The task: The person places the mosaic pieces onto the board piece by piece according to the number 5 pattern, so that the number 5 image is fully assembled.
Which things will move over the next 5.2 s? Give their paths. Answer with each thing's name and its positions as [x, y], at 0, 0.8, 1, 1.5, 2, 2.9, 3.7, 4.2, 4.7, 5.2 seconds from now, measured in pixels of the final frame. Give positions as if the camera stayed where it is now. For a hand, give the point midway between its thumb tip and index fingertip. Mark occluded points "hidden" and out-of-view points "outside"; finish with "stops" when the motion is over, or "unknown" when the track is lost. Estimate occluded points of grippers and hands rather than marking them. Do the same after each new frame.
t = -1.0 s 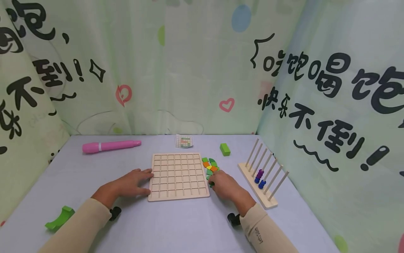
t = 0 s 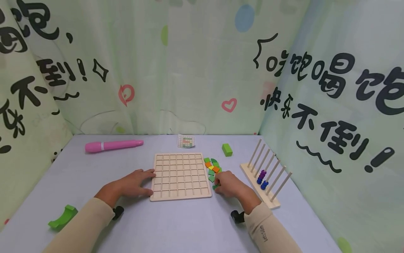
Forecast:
dark green quarter-circle tile: [215, 187] [201, 171] [196, 167] [183, 161] [174, 161] stops
right hand: [220, 188] [207, 169] [203, 165] [189, 159] [180, 158] [181, 158] [214, 162] [220, 167] [219, 166] [215, 164]

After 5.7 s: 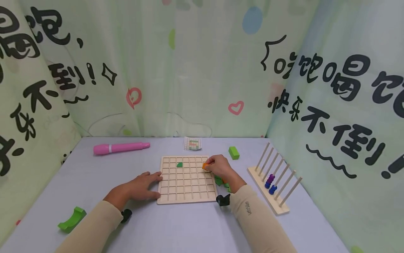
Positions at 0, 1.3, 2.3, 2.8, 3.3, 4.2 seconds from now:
orange square tile: [206, 166] [179, 169] stops
right hand: [211, 165] [186, 167] [196, 164] [218, 165] stops

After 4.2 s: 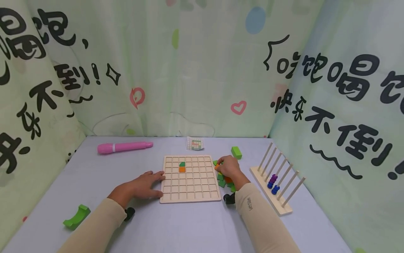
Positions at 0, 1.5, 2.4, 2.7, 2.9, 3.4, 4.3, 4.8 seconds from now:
orange square tile: [218, 166] [183, 175] stops
right hand: [222, 166] [189, 171] [188, 172] [188, 172] [187, 172] [189, 174] [229, 174] [232, 178]

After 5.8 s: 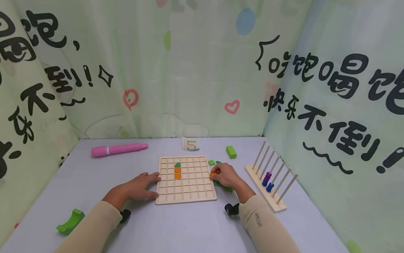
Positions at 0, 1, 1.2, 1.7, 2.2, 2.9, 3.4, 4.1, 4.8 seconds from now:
orange square tile: [213, 175] [186, 174] stops
right hand: [216, 174] [191, 172] [190, 172] [189, 172] [190, 172] [218, 172] [225, 175] stops

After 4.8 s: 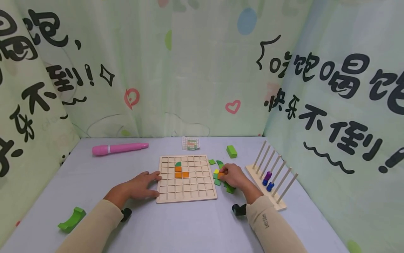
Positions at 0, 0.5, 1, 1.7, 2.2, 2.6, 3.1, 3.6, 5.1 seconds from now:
orange square tile: [221, 175] [208, 175] [197, 173] [193, 174] stops
right hand: [225, 174] [213, 172] [202, 170] [197, 172] [197, 172] [197, 172] [209, 163] [218, 159] [218, 160]

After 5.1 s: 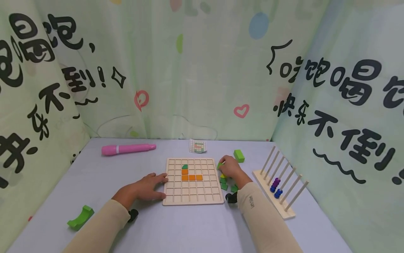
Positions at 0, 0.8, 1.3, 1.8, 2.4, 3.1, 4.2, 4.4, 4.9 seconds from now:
light green square tile: [220, 165] [196, 165] [191, 166] stops
light green square tile: [229, 171] [229, 171] [229, 171] [229, 171] [229, 171] [229, 172] [221, 166] [211, 167] [199, 166]
right hand: [225, 164] [201, 163] [196, 163] [196, 163] [210, 163] [234, 170] [227, 164] [218, 164] [206, 163]

